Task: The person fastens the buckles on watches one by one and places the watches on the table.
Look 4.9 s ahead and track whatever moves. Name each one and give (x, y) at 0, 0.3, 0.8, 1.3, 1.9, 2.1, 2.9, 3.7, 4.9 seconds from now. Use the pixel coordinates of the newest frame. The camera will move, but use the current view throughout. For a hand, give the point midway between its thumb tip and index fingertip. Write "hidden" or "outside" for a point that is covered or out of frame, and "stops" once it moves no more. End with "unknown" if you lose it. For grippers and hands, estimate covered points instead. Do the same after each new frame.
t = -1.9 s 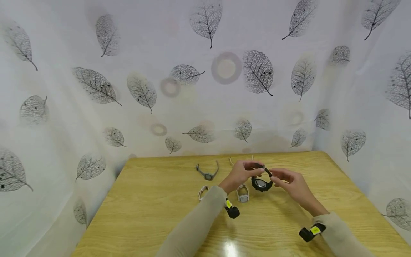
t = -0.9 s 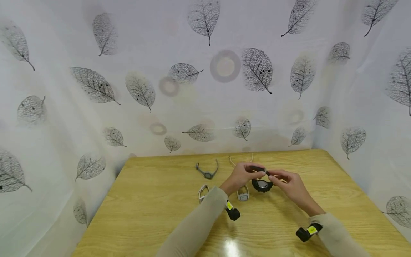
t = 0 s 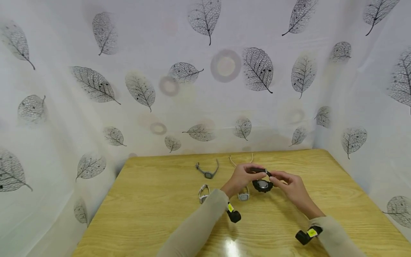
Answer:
right hand: (270, 176) (269, 176) (269, 176) (272, 166) (257, 165) (254, 167) (253, 169) (260, 164) (267, 159)

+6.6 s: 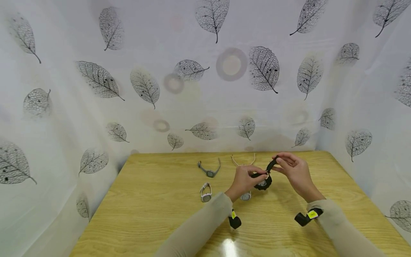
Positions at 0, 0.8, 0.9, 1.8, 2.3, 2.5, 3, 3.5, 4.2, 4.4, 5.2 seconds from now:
chunky black watch: (264, 180) (262, 179) (262, 179) (260, 180) (262, 180) (261, 180) (256, 180) stops
left hand: (267, 175) (267, 173) (266, 172) (264, 175) (260, 174) (257, 175) (251, 174) stops
right hand: (277, 158) (272, 159) (272, 159) (264, 168) (267, 165) (268, 165) (264, 169) (260, 175) stops

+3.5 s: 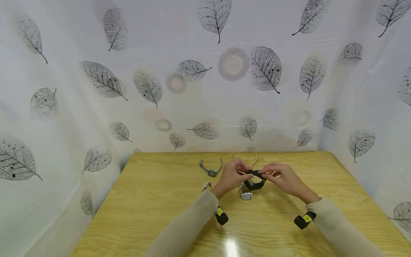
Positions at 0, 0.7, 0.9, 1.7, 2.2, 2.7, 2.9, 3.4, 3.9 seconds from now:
chunky black watch: (255, 181) (256, 181) (256, 181) (258, 181) (259, 179) (261, 176) (261, 176) (259, 171) (260, 170)
right hand: (261, 175) (262, 174) (260, 174) (261, 173) (262, 171) (264, 167) (265, 167) (265, 163) (267, 167)

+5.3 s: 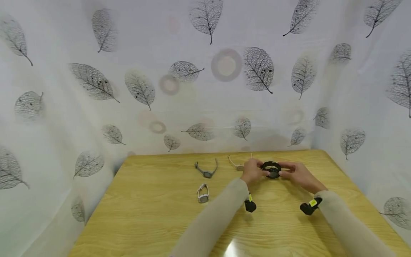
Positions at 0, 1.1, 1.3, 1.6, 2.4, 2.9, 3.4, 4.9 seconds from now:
left hand: (267, 169) (268, 168) (268, 167) (267, 162) (254, 155) (241, 153) (235, 154) (234, 161)
right hand: (278, 168) (280, 167) (280, 166) (282, 160) (271, 154) (258, 155) (249, 156) (245, 160)

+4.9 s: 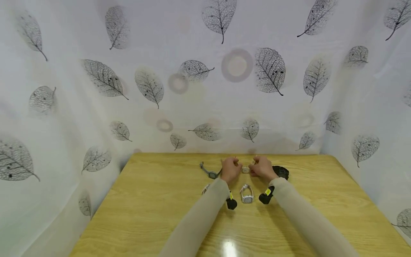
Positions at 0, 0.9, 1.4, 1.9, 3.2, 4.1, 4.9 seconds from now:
right hand: (251, 162) (252, 162) (252, 160) (252, 157) (256, 152) (256, 157) (253, 162)

